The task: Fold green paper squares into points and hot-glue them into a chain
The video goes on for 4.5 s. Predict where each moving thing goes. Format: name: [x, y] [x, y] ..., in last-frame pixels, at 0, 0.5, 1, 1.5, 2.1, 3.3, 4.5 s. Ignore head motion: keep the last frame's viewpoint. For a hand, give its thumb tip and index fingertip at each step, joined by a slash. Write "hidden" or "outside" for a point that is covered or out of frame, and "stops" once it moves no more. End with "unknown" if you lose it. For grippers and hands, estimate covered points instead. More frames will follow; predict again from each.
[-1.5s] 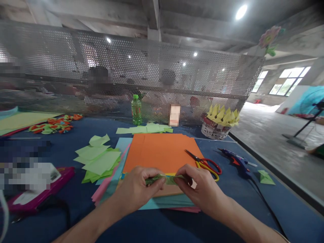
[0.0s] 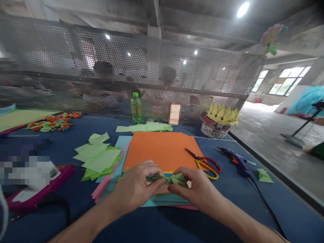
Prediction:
chain of folded green paper points: [169, 179] [168, 178] [166, 158] [170, 156] [165, 152] hidden [157, 137]
left hand: [165, 179]/[162, 184] [167, 179]/[160, 183] [146, 144]/[147, 147] [152, 158]/[151, 159] [150, 155]/[146, 159] unknown
right hand: [170, 186]/[175, 187] [169, 182]/[178, 188] [181, 165]/[185, 171] [185, 161]/[189, 167] [187, 155]/[185, 158] [189, 157]/[186, 150] [182, 165]/[180, 159]

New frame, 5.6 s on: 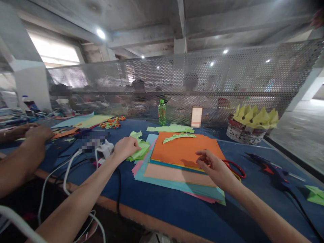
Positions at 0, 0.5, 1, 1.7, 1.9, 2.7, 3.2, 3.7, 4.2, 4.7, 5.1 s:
light green paper square: [140, 148] [152, 147] [192, 167] [183, 165] [183, 165] [183, 171] [184, 174] [184, 173] [183, 174] [185, 175] [186, 175]
left hand: [140, 147]/[139, 143] [149, 138]/[148, 137] [184, 172]/[189, 177] [174, 169]/[177, 178] [174, 171]/[178, 177] [177, 174]/[178, 177] [176, 177]/[180, 173] [177, 177]/[179, 173] [177, 176]/[180, 174] [180, 185]/[188, 187] [182, 186]/[188, 186]
right hand: [198, 160]/[197, 156] [198, 160]/[196, 158] [195, 163]/[194, 160] [196, 184]/[193, 187] [195, 186]/[193, 189] [195, 181]/[195, 183] [197, 184]/[200, 189] [197, 181]/[199, 185] stops

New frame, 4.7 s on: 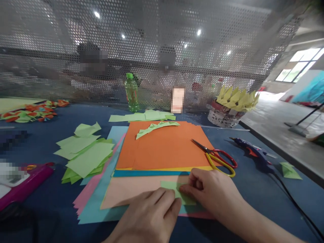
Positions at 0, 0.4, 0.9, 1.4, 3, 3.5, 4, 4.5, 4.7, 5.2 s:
left hand: [171, 213]/[182, 207] [174, 215]/[181, 206] [168, 206]/[174, 209] [159, 231]/[165, 219] [158, 222]/[165, 222] [159, 223]/[166, 218] [158, 224]/[168, 220] [159, 220]/[169, 218] [158, 214]/[169, 217] [156, 216]/[166, 223]
right hand: [186, 185]/[194, 191] [187, 187]/[193, 191] [194, 198]/[189, 180] [191, 161]/[191, 159] unknown

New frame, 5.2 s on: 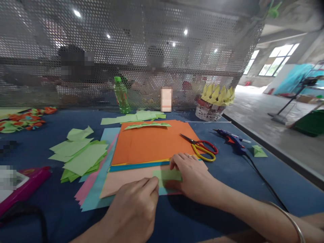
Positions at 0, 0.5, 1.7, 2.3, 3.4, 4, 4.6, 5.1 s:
light green paper square: [168, 179] [167, 178] [167, 182] [168, 175] [167, 171] stops
left hand: [149, 197]/[158, 201] [144, 206]/[154, 205] [153, 182]/[159, 189] [159, 179]/[166, 168] [158, 185]/[165, 189] [165, 185]/[171, 181] [165, 188]/[167, 186] [163, 190]/[166, 188]
right hand: [168, 182]/[173, 170] [179, 183]/[182, 170] [178, 177]/[180, 178] [178, 180]/[186, 181] [177, 187]/[176, 186] [176, 180]/[179, 182] [173, 179]/[179, 182] [173, 178]/[178, 182]

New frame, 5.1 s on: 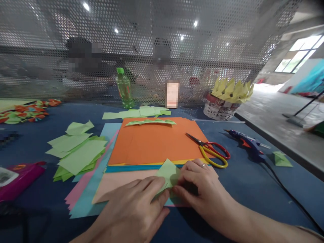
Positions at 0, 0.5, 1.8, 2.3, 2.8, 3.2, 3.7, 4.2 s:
left hand: [164, 201]/[168, 197] [162, 203]/[168, 197] [157, 214]/[161, 203] [156, 213]/[158, 207] [158, 210]/[160, 207] [162, 198]/[164, 204] [171, 207]/[174, 196] [168, 211]/[174, 199]
right hand: [176, 185]/[182, 191] [177, 187]/[182, 192] [181, 189]/[183, 183] [173, 195]/[180, 180] [199, 180]/[180, 172] [191, 181]/[184, 188] [186, 187]/[186, 196] [178, 189]/[184, 191]

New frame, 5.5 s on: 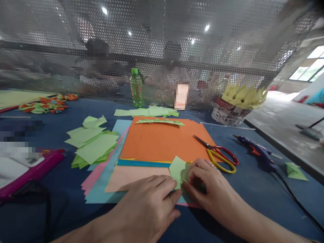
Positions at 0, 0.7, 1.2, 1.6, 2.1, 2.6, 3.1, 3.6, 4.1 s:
light green paper square: [178, 172] [181, 172] [183, 174] [185, 177] [182, 177] [180, 181] [180, 184] stops
left hand: [175, 207]/[178, 200] [178, 204]/[179, 198] [179, 204]/[181, 199] [177, 201]/[177, 201] [177, 200]/[182, 200] [170, 186]/[181, 181] [175, 195]/[176, 202] [177, 197]/[178, 205] [178, 200]/[181, 209]
right hand: [189, 182]/[192, 187] [191, 183]/[192, 178] [202, 181]/[194, 171] [194, 172]/[191, 164] [186, 194]/[187, 184] [192, 190]/[190, 197] [191, 203]/[187, 204] [188, 196]/[190, 199] [186, 196]/[189, 197]

